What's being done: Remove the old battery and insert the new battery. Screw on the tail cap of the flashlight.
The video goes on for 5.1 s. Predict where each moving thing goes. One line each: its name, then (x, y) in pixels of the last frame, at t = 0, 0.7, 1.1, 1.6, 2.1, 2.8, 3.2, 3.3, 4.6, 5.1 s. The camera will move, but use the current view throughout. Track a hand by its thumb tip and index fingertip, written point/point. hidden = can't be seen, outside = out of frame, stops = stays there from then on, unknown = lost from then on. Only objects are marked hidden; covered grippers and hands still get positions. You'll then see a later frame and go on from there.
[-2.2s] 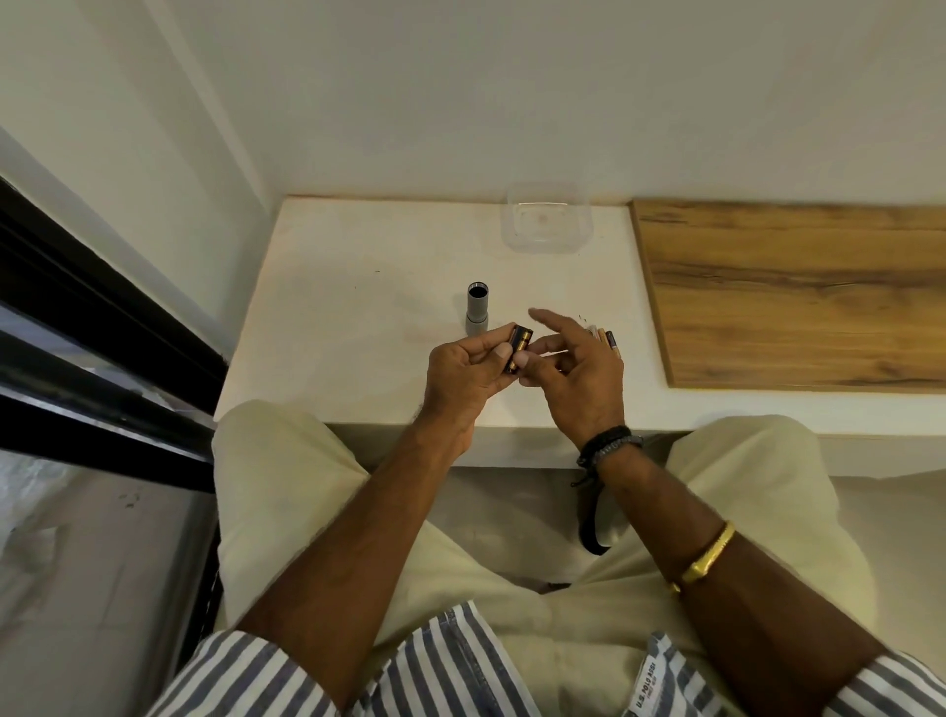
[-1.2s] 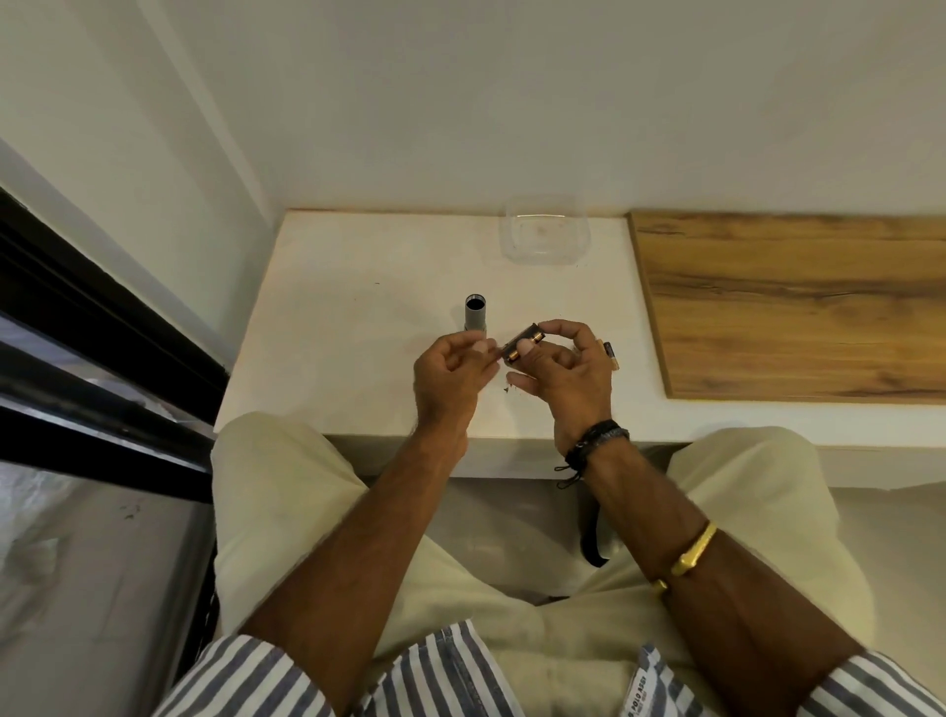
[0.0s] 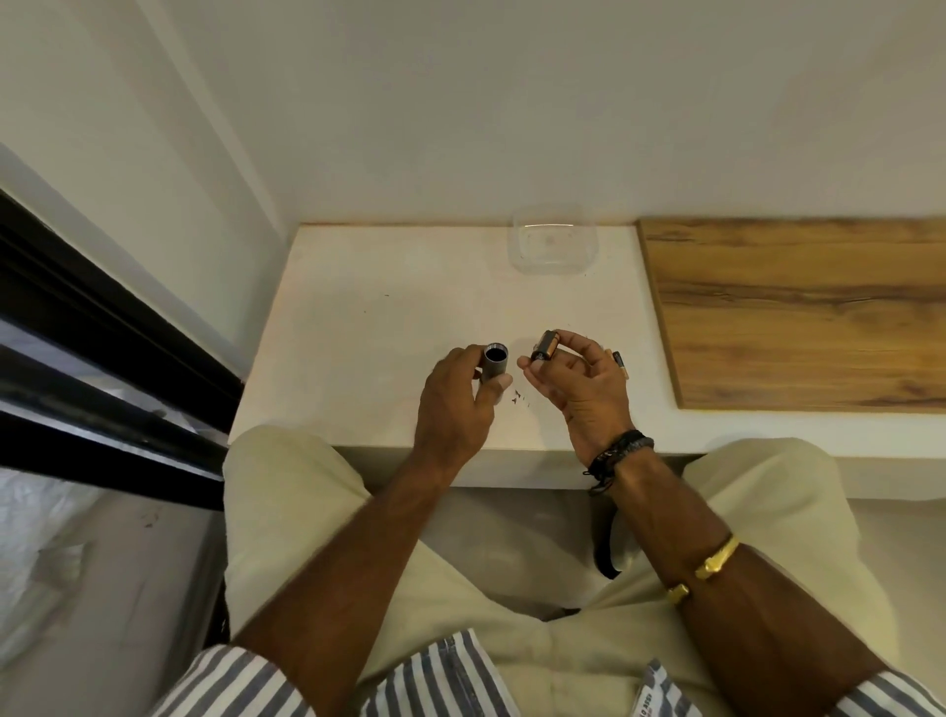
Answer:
silver flashlight body: (492, 365) (505, 379) (506, 373) (515, 374) (519, 382) (511, 374) (512, 379) (513, 379) (516, 383) (521, 386)
black battery holder with batteries: (545, 347) (538, 350) (526, 358) hidden hidden hidden hidden hidden hidden hidden
flashlight tail cap: hidden hidden (592, 357) (592, 357) (591, 360) (540, 370) (539, 377) (538, 377) (541, 382) (541, 386)
left hand: (505, 371)/(492, 353) (514, 389)/(503, 363) (513, 382)/(501, 356) (510, 385)/(511, 361) (513, 391)/(516, 368) (510, 390)/(505, 362) (511, 389)/(509, 363) (513, 390)/(511, 364) (512, 394)/(516, 366) (515, 398)/(518, 368)
right hand: (532, 366)/(551, 338) (547, 354)/(557, 338) (533, 368)/(534, 356) (609, 361)/(605, 346) (594, 363)/(596, 354) (539, 380)/(543, 356) (543, 386)/(538, 360) (540, 386)/(537, 361) (528, 388)/(534, 359) (539, 363)/(548, 388)

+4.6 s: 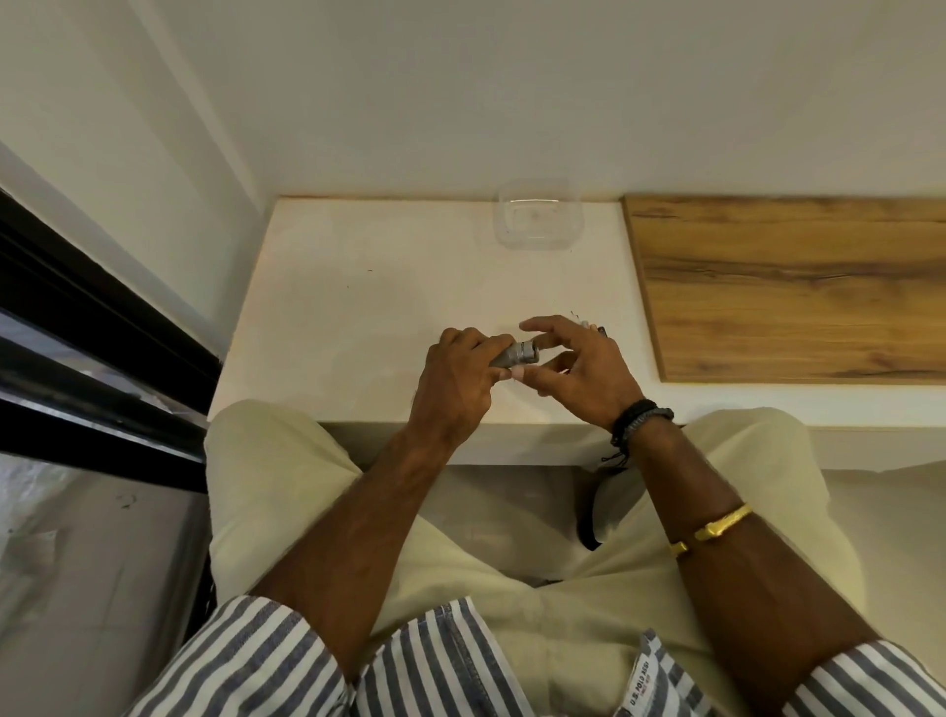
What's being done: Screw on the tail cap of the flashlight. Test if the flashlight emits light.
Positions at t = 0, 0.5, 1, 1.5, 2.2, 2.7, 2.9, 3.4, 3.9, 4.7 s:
silver flashlight body: (504, 356) (508, 359) (511, 362) (505, 360) (504, 358) (503, 358) (506, 359) (506, 359) (500, 349) (556, 347)
flashlight tail cap: (529, 352) (529, 356) (532, 360) (526, 354) (526, 354) (526, 352) (527, 354) (526, 352) (525, 337) (601, 335)
left hand: (500, 367)/(504, 339) (503, 371)/(506, 341) (507, 372)/(509, 344) (502, 369)/(503, 343) (502, 367)/(503, 344) (500, 367)/(502, 340) (503, 368)/(507, 344) (502, 369)/(504, 352) (505, 362)/(496, 337) (407, 309)/(464, 315)
right hand: (516, 359)/(522, 332) (527, 335)/(535, 361) (533, 330)/(545, 373) (528, 343)/(536, 353) (527, 348)/(532, 351) (525, 361)/(523, 339) (526, 344)/(534, 353) (522, 351)/(530, 348) (514, 349)/(519, 335) (598, 331)/(581, 328)

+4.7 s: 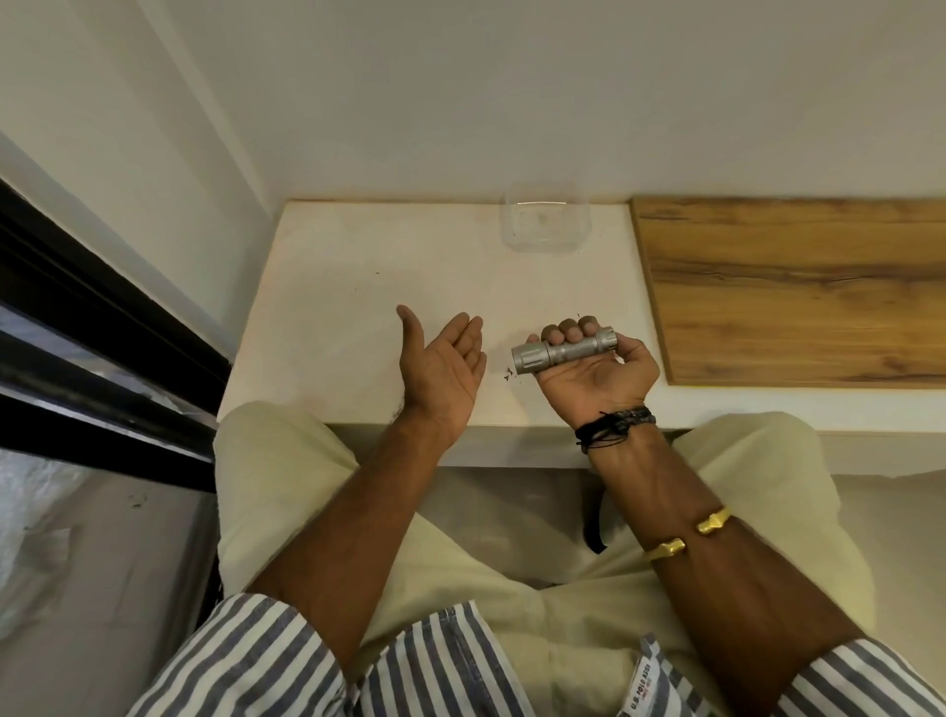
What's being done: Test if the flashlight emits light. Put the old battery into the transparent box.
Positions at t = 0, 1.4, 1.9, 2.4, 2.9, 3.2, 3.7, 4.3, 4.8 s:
silver flashlight body: (562, 350) (557, 343) (585, 302) (595, 300) (594, 325) (587, 332) (580, 340) (506, 314) (465, 229)
flashlight tail cap: (608, 339) (599, 324) (610, 311) (623, 310) (639, 314) (631, 313) (625, 325) (509, 291) (467, 208)
left hand: (414, 311)/(470, 318) (407, 302)/(469, 314) (379, 306)/(436, 309) (380, 304)/(435, 308) (402, 306)/(462, 317) (415, 308)/(474, 320) (414, 310)/(475, 319) (480, 282)/(474, 262) (458, 211)/(455, 196)
right hand: (604, 334)/(587, 331) (583, 321)/(580, 316) (568, 307)/(590, 287) (583, 305)/(599, 287) (607, 302)/(604, 293) (631, 306)/(601, 307) (624, 317)/(597, 320) (493, 326)/(508, 292) (466, 234)/(470, 219)

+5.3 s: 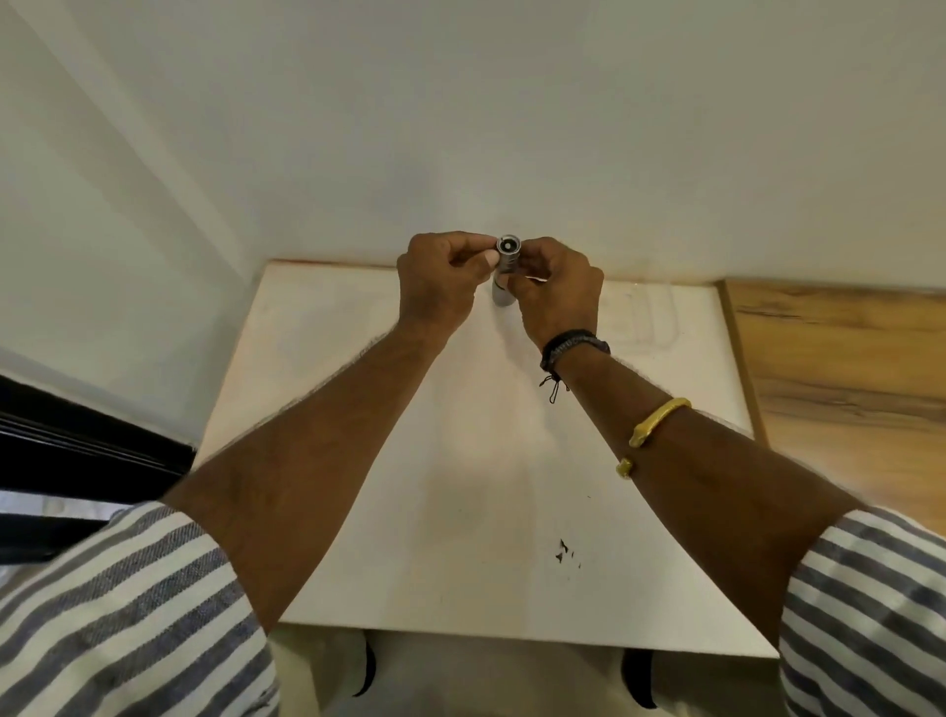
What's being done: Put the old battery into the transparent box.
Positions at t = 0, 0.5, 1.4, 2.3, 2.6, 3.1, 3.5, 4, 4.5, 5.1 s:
black and gold battery: hidden hidden hidden (718, 509) (713, 511) (699, 523) (693, 524) (710, 540) (707, 392) (611, 285)
silver and orange batteries: hidden hidden hidden (696, 514) (699, 515) (689, 519) (681, 521) (675, 527) (674, 415) (613, 302)
left hand: (493, 252)/(491, 239) (496, 237)/(491, 230) (550, 348)/(549, 335) (676, 507)/(692, 468) (685, 519)/(689, 486) (683, 524)/(688, 497) (675, 515)/(677, 509) (669, 522)/(669, 514) (646, 399)/(641, 396) (583, 288)/(585, 291)
right hand: (507, 273)/(511, 256) (507, 262)/(515, 246) (631, 351)/(640, 334) (716, 514)/(714, 500) (707, 513)/(707, 500) (693, 523)/(700, 507) (694, 522)/(695, 512) (693, 534)/(696, 527) (685, 386)/(685, 385) (624, 285)/(618, 279)

